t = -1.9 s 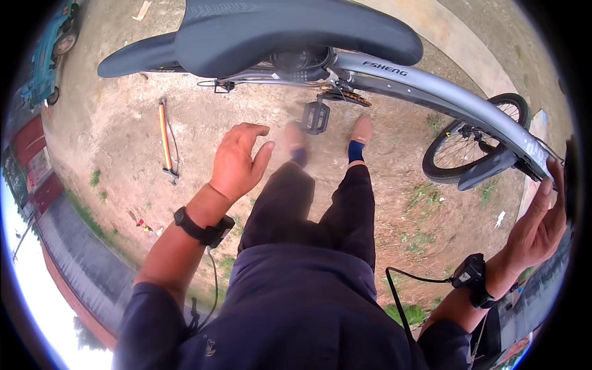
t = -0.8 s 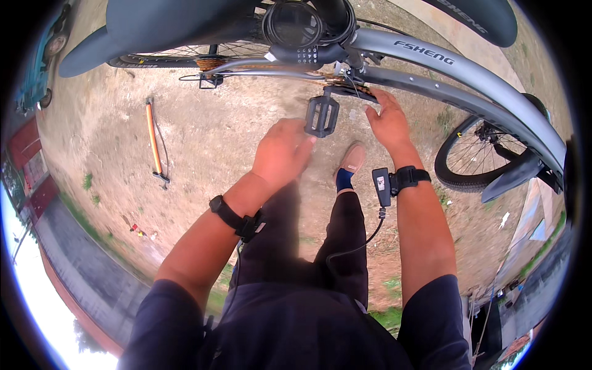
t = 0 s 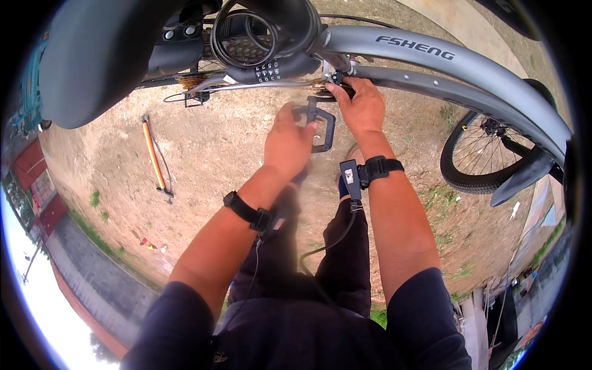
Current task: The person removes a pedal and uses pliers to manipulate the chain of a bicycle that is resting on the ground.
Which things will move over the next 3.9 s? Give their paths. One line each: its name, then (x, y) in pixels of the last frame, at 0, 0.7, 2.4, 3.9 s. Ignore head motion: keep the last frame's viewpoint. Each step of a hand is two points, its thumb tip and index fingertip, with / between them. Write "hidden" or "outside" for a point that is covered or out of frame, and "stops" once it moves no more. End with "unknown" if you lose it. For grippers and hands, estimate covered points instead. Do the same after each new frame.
left hand: (314, 125)/(290, 105) (312, 130)/(292, 106) (86, 194)/(89, 187) unknown
right hand: (330, 87)/(346, 81) (332, 88)/(346, 81) (76, 135)/(88, 119) outside

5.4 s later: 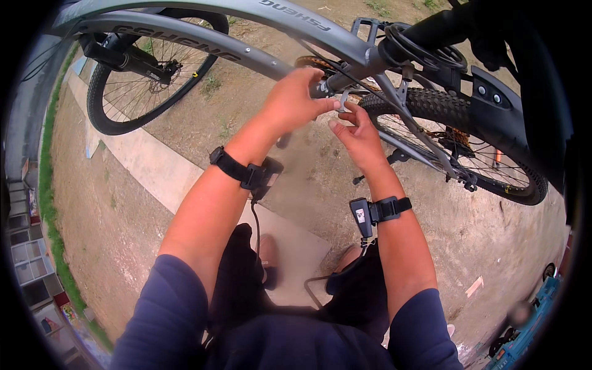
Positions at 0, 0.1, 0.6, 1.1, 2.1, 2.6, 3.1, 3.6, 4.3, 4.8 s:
left hand: (333, 103)/(319, 77) (340, 103)/(326, 71) (345, 91)/(335, 67) (343, 85)/(342, 55) (342, 79)/(342, 63) (351, 77)/(349, 62) (346, 56)/(336, 55) (344, 57)/(329, 51) (349, 61)/(333, 50) (345, 61)/(336, 56)
right hand: (330, 123)/(345, 104) (329, 117)/(347, 96) (317, 105)/(340, 82) (316, 95)/(334, 78) (320, 90)/(337, 79) (336, 81)/(333, 76) (334, 82)/(333, 77) (334, 79)/(334, 80) (340, 77)/(337, 79) (334, 83)/(330, 75)

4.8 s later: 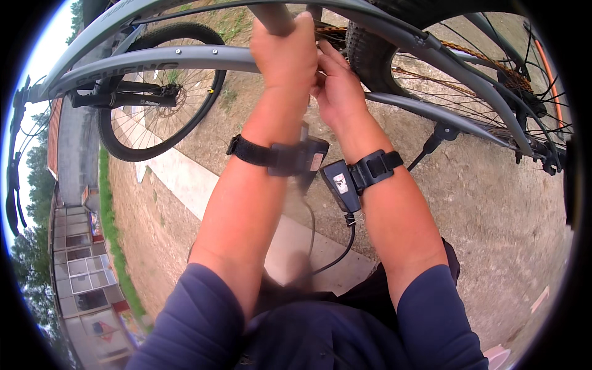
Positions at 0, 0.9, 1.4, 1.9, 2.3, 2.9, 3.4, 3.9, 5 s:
left hand: (306, 16)/(295, 16) (303, 13)/(288, 15) (304, 15)/(290, 16) (304, 15)/(294, 14) (304, 13)/(296, 13) (306, 14)/(296, 11) (306, 12)/(297, 13) (297, 40)/(292, 20) outside/(283, 0)
right hand: (318, 52)/(313, 45) (311, 51)/(308, 54) (315, 50)/(310, 57) (316, 49)/(311, 52) (312, 42)/(306, 43) (309, 38)/(303, 36) stops

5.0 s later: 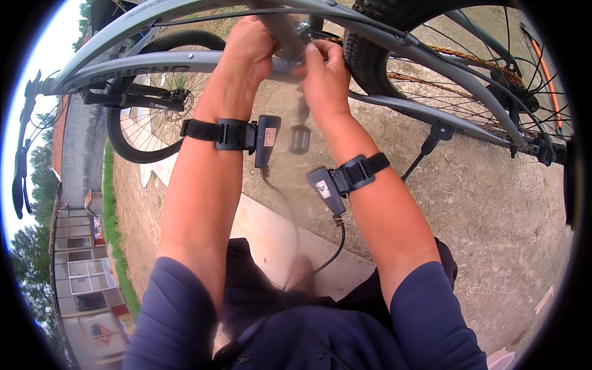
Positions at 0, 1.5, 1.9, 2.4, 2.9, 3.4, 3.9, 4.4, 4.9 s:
left hand: (286, 10)/(287, 11) (297, 23)/(296, 16) (294, 15)/(298, 16) (278, 64)/(280, 61) outside/(418, 365) unknown
right hand: (311, 46)/(310, 45) (314, 56)/(314, 27) (313, 78)/(320, 49) (357, 144)/(349, 117) unknown

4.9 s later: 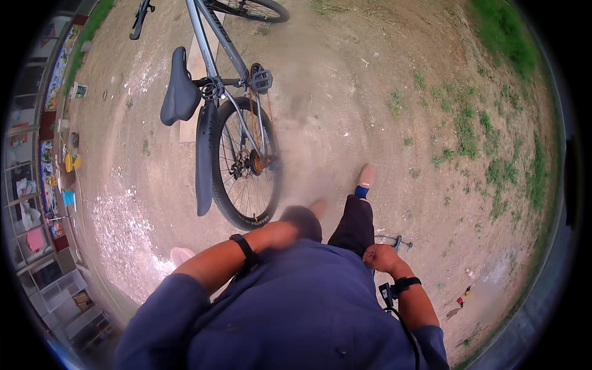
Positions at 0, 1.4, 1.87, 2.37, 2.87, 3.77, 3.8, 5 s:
rusty pliers: (296, 108) (296, 108) (296, 108) (296, 108) (296, 123) (268, 119) (268, 121) (262, 112)
left hand: (291, 242)/(289, 240) (324, 114)/(326, 116) (308, 110)/(310, 112) (301, 116)/(302, 116) (297, 112)/(299, 108) (271, 109)/(273, 109) (271, 110)/(273, 111) (268, 92)/(264, 98)
right hand: (365, 261)/(365, 260) (318, 76)/(319, 75) (310, 98)/(307, 97) (304, 110)/(300, 109) (303, 113)/(306, 115) (258, 76)/(269, 92) (258, 76)/(268, 92) (231, 52)/(217, 51)

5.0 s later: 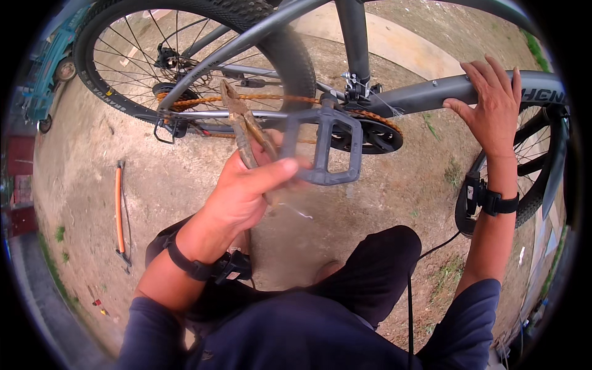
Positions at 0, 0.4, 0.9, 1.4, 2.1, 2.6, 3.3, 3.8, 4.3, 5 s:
rusty pliers: (243, 125) (244, 123) (237, 124) (238, 122) (239, 128) (225, 144) (229, 147) (233, 147) (229, 147) (282, 136)
black drive-side bicycle pedal: (323, 147) (323, 145) (316, 141) (311, 142) (306, 141) (271, 154) (272, 156) (276, 153) (273, 156) (262, 152)
left hand: (293, 159)/(291, 139) (296, 157)/(296, 138) (286, 154)/(290, 136) (281, 155)/(284, 140) (275, 153)/(276, 141) (253, 165)/(251, 153) (254, 165)/(253, 159) (256, 164)/(257, 158) (250, 163)/(251, 163) (292, 180)/(302, 159)
right hand: (455, 96)/(468, 65) (453, 99)/(468, 68) (453, 97)/(469, 67) (451, 97)/(469, 67) (451, 97)/(468, 67) (452, 99)/(469, 67) (454, 96)/(470, 66) (456, 93)/(471, 64) (455, 98)/(470, 69) (397, 88)/(397, 89)

